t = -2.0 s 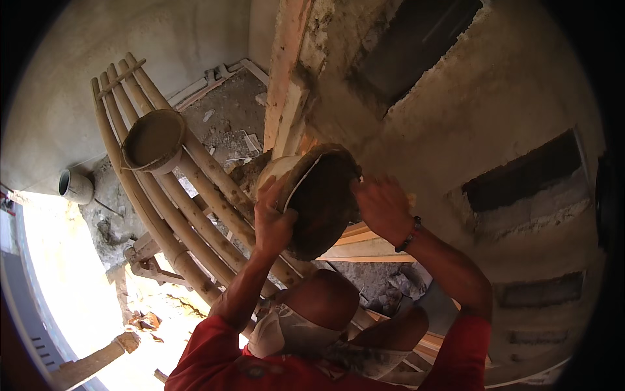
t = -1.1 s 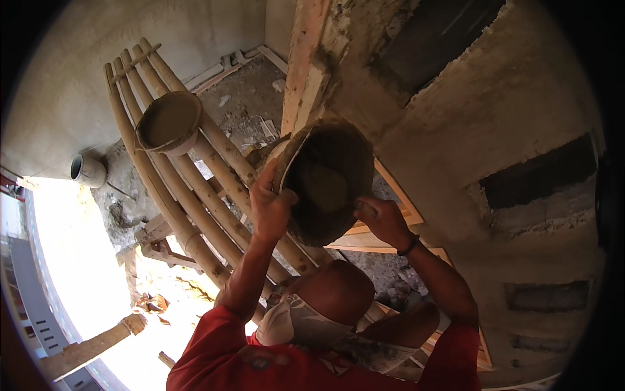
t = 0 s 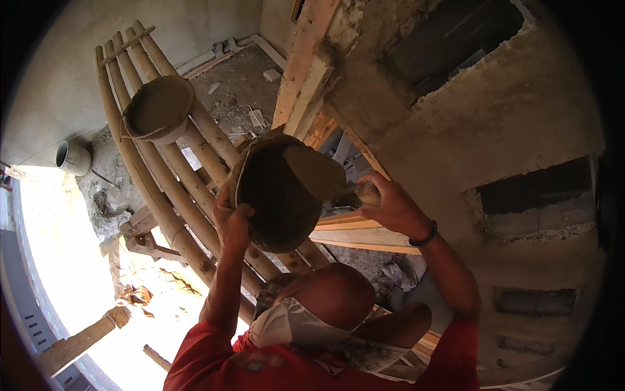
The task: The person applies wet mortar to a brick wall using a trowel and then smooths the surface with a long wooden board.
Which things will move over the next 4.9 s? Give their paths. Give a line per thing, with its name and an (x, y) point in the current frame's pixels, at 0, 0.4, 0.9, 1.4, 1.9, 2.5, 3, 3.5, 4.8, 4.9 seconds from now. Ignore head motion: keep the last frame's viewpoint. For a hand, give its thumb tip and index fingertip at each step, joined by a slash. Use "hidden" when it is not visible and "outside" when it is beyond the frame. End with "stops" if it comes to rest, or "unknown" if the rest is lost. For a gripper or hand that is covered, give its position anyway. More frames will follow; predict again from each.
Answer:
mortar bucket: (277, 193) (257, 210) (285, 202) (306, 191) (303, 189) (245, 206) (251, 209) (281, 192) (297, 195) (297, 196)
trowel with wooden handle: (332, 182) (388, 152) (348, 207) (328, 193) (305, 206) (310, 186) (403, 125) (323, 196) hidden hidden
left hand: (248, 209)/(242, 174) (231, 229)/(227, 198) (261, 220)/(257, 185) (288, 209)/(291, 165) (273, 205)/(270, 167) (219, 225)/(211, 197) (226, 230)/(218, 200) (255, 214)/(248, 178) (266, 219)/(261, 176) (266, 219)/(260, 176)
right hand: (360, 208)/(363, 187) (391, 165)/(391, 154) (386, 218)/(379, 197) (344, 202)/(340, 197) (331, 228)/(327, 206) (349, 201)/(349, 181) (399, 133)/(404, 120) (353, 212)/(350, 197) (335, 205)/(326, 194) (334, 206)/(326, 195)

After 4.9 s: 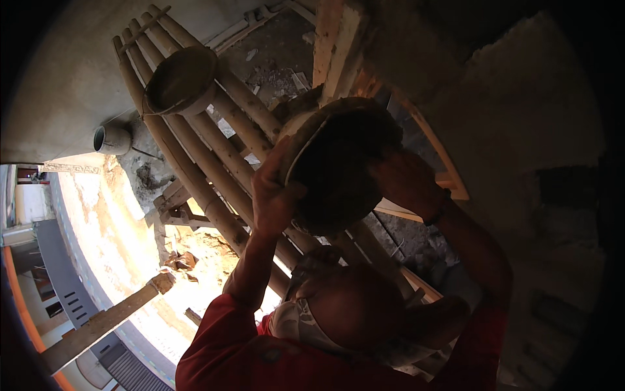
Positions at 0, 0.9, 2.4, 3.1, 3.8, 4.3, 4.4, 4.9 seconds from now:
mortar bucket: (337, 164) (332, 168) (324, 170) (269, 169) (315, 166) (342, 165) (346, 164) (326, 141)
trowel with wooden handle: hidden (340, 179) (332, 194) (402, 172) (383, 161) (372, 158) (370, 157) (359, 154)
left hand: (299, 192)/(292, 141) (295, 193)/(287, 146) (289, 193)/(283, 149) (237, 196)/(225, 164) (277, 192)/(270, 149) (313, 178)/(314, 135) (320, 178)/(324, 136) (286, 167)/(281, 126)
right hand: (382, 177)/(372, 163) (370, 191)/(360, 179) (359, 205)/(350, 191) (412, 192)/(411, 170) (394, 190)/(384, 176) (366, 199)/(361, 185) (362, 204)/(356, 189) (397, 189)/(393, 171)

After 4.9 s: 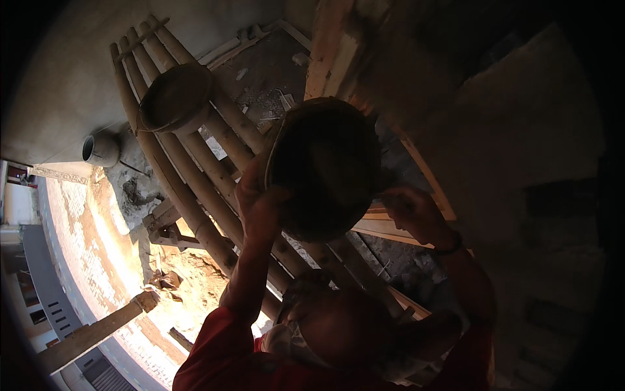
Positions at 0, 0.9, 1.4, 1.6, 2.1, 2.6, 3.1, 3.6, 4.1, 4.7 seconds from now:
mortar bucket: (322, 169) (285, 196) (279, 207) (278, 211) stops
trowel with wooden handle: (352, 181) (482, 109) (363, 129) (374, 111) (399, 107) (465, 140) (439, 119) (408, 143) (404, 131) (466, 127)
left hand: (283, 194)/(278, 153) (251, 219)/(244, 183) (247, 230)/(242, 197) (247, 233)/(243, 201) (247, 235)/(242, 202) (252, 235)/(247, 202) (251, 237)/(246, 203) stops
right hand: (388, 214)/(384, 196) (475, 118)/(473, 103) (379, 153)/(384, 140) (384, 137)/(390, 125) (409, 130)/(413, 120) (466, 162)/(471, 142) (461, 139)/(452, 121) (436, 175)/(436, 159) (407, 169)/(413, 153) (471, 162)/(473, 144)

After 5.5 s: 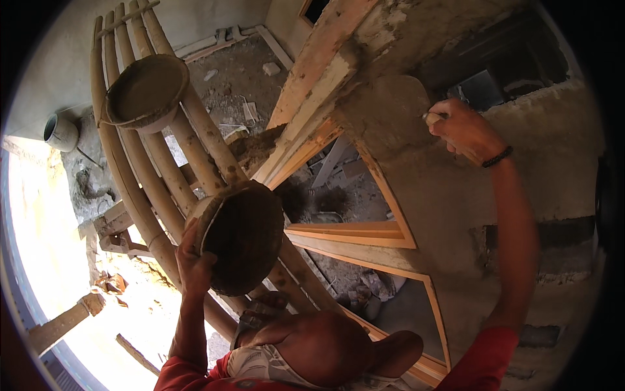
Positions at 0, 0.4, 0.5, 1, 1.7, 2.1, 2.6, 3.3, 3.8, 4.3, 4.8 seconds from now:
mortar bucket: (237, 238) (239, 237) (240, 237) (238, 237) (238, 237) (240, 237) (242, 238) (243, 239) (242, 239) (241, 238) (273, 223)
trowel with wooden handle: (415, 108) (437, 79) (447, 72) (375, 161) (418, 92) (347, 156) (405, 149) (370, 183) (458, 165) (409, 122) (344, 220)
left hand: (211, 259)/(205, 221) (211, 260)/(205, 221) (211, 260)/(205, 221) (212, 260)/(206, 219) (211, 260)/(204, 220) (209, 259)/(203, 221) (213, 260)/(207, 222) (215, 259)/(211, 222) (213, 260)/(209, 222) (212, 258)/(209, 222) (234, 243)/(237, 200)
right hand: (435, 129)/(434, 120) (457, 91)/(452, 84) (466, 90)/(459, 81) (393, 179)/(394, 166) (423, 127)/(424, 115) (347, 187)/(354, 174) (402, 185)/(408, 171) (374, 210)/(380, 195) (444, 208)/(451, 192) (417, 159)/(422, 143) (376, 254)/(372, 236)

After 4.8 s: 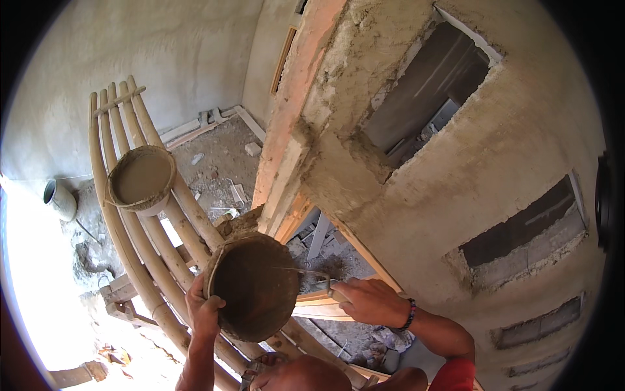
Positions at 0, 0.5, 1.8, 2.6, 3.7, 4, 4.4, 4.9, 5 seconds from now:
mortar bucket: (252, 286) (258, 281) (279, 282) (290, 276) (216, 285) (214, 292) stops
trowel with wooden handle: (312, 278) (307, 276) (312, 270) (304, 310) (424, 188) (456, 46) (430, 119) (391, 88) (403, 78)
left hand: (221, 304)/(220, 270) (223, 298)/(219, 266) (256, 298)/(249, 262) (288, 298)/(294, 265) (193, 308)/(188, 277) (191, 309)/(187, 280) (193, 309)/(189, 282) stops
right hand: (346, 301)/(340, 286) (332, 297)/(325, 279) (322, 290)/(318, 278) (303, 317)/(300, 310) (480, 195)/(461, 160) (485, 47)/(479, 47) (450, 126)/(444, 112) (413, 97)/(414, 89) (427, 88)/(427, 78)

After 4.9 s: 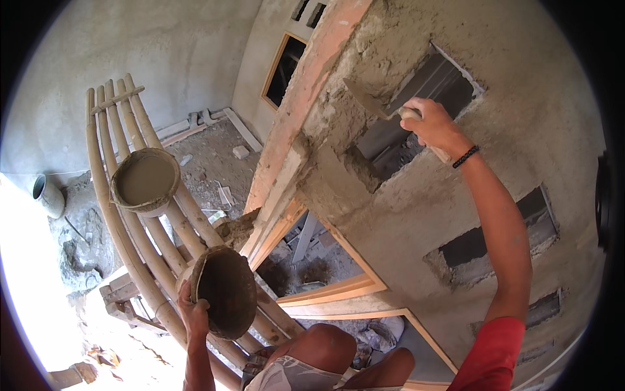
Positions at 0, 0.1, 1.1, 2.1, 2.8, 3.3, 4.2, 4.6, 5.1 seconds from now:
mortar bucket: (221, 291) (222, 291) (225, 292) (205, 257) (180, 240) (189, 243) (226, 263) (233, 270) (233, 270)
trowel with wooden handle: (386, 110) (397, 102) (455, 55) (227, 255) stops
long wooden board: hidden hidden hidden hidden (498, 385) (498, 385) (470, 375) (459, 371) (429, 358)
left hand: (204, 304)/(197, 278) (205, 303)/(196, 278) (207, 305)/(201, 278) (183, 287)/(167, 268) (178, 277)/(168, 266) (210, 287)/(205, 280) (249, 284)/(242, 272) (396, 327)/(387, 308) (372, 331)/(375, 341)
right hand: (405, 122)/(406, 113) (418, 114)/(418, 104) (472, 80)/(459, 73) (325, 281)/(313, 262) (415, 339)/(420, 341) unknown

